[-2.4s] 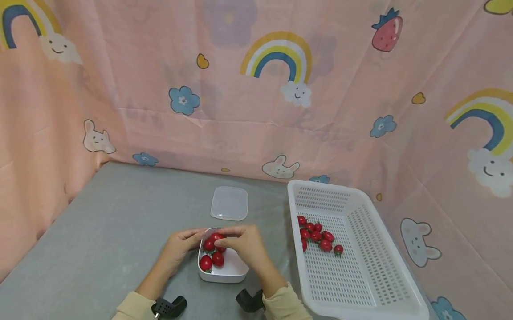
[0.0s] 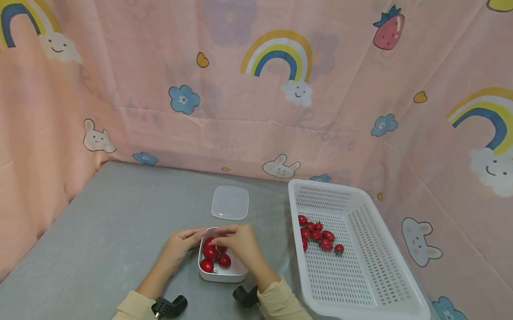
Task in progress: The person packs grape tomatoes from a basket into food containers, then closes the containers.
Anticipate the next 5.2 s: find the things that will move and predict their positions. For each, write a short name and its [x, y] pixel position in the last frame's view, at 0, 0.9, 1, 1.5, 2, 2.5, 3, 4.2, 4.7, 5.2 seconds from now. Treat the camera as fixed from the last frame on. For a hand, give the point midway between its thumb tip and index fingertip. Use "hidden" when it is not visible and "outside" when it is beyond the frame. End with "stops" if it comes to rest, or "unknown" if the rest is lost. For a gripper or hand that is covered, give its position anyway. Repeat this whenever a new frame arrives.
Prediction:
right hand: [221, 236] [232, 198] [235, 195] [259, 190] [292, 187] [312, 188] [314, 195] [308, 210] [308, 213] [306, 215]

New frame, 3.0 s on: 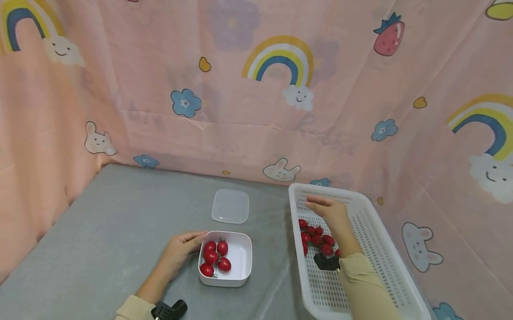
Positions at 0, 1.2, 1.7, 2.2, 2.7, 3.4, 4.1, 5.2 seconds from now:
red grape tomato: [303, 224] [303, 224] [303, 224] [302, 222] [304, 214] [306, 202] [293, 191] [263, 203]
right hand: [314, 198] [308, 214] [308, 217] [306, 218] [311, 211] [313, 198] [301, 188] [271, 201]

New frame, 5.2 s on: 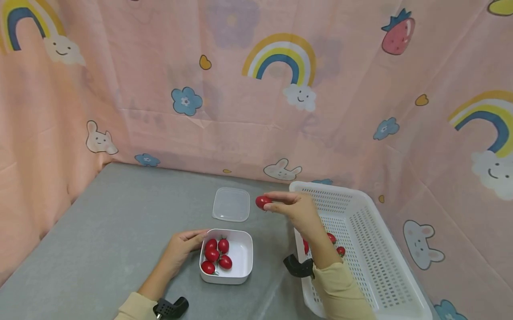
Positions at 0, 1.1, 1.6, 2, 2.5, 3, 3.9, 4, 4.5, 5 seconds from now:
red grape tomato: [264, 202] [249, 208] [242, 214] [232, 225] [224, 236] [219, 240] [216, 244] stops
right hand: [272, 200] [257, 206] [251, 211] [241, 222] [232, 233] [226, 237] [223, 242] stops

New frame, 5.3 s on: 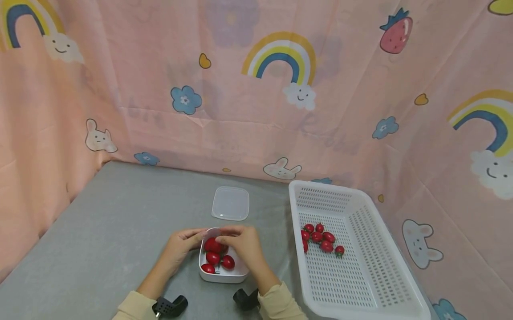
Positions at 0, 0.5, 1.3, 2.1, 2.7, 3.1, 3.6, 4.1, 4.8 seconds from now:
right hand: [226, 233] [231, 209] [267, 182] [313, 189] [326, 199] [330, 205] [332, 213] [328, 219] [326, 221]

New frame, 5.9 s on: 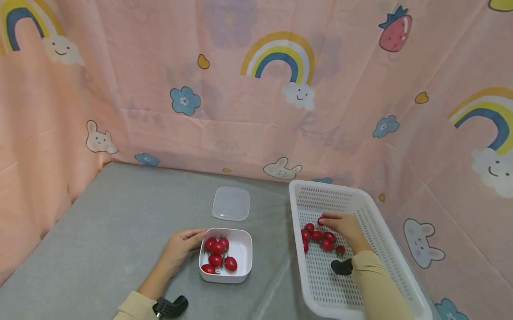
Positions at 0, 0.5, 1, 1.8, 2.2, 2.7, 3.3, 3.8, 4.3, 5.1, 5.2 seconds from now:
small red grape tomato: [321, 221] [319, 211] [313, 203] [290, 198] [272, 201] [255, 207] [239, 216] [223, 228] [217, 239] [212, 243] [211, 244]
right hand: [328, 216] [327, 204] [321, 196] [298, 192] [280, 196] [263, 202] [247, 209] [231, 222] [224, 233] [217, 239] [217, 240]

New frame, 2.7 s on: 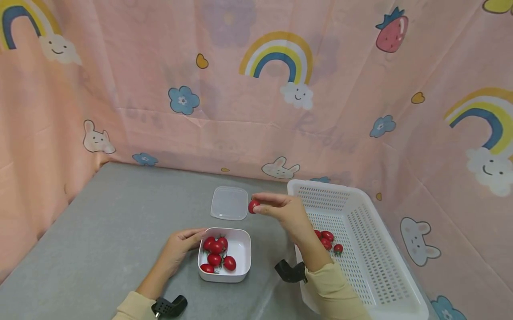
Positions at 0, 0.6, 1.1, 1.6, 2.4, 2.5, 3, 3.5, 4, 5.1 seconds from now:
small red grape tomato: [254, 206] [238, 216] [222, 227] [216, 239] [211, 243] [209, 244] [206, 258] stops
right hand: [262, 201] [246, 209] [230, 221] [223, 232] [216, 239] [216, 240] [218, 235] [224, 212] [226, 198] [279, 191]

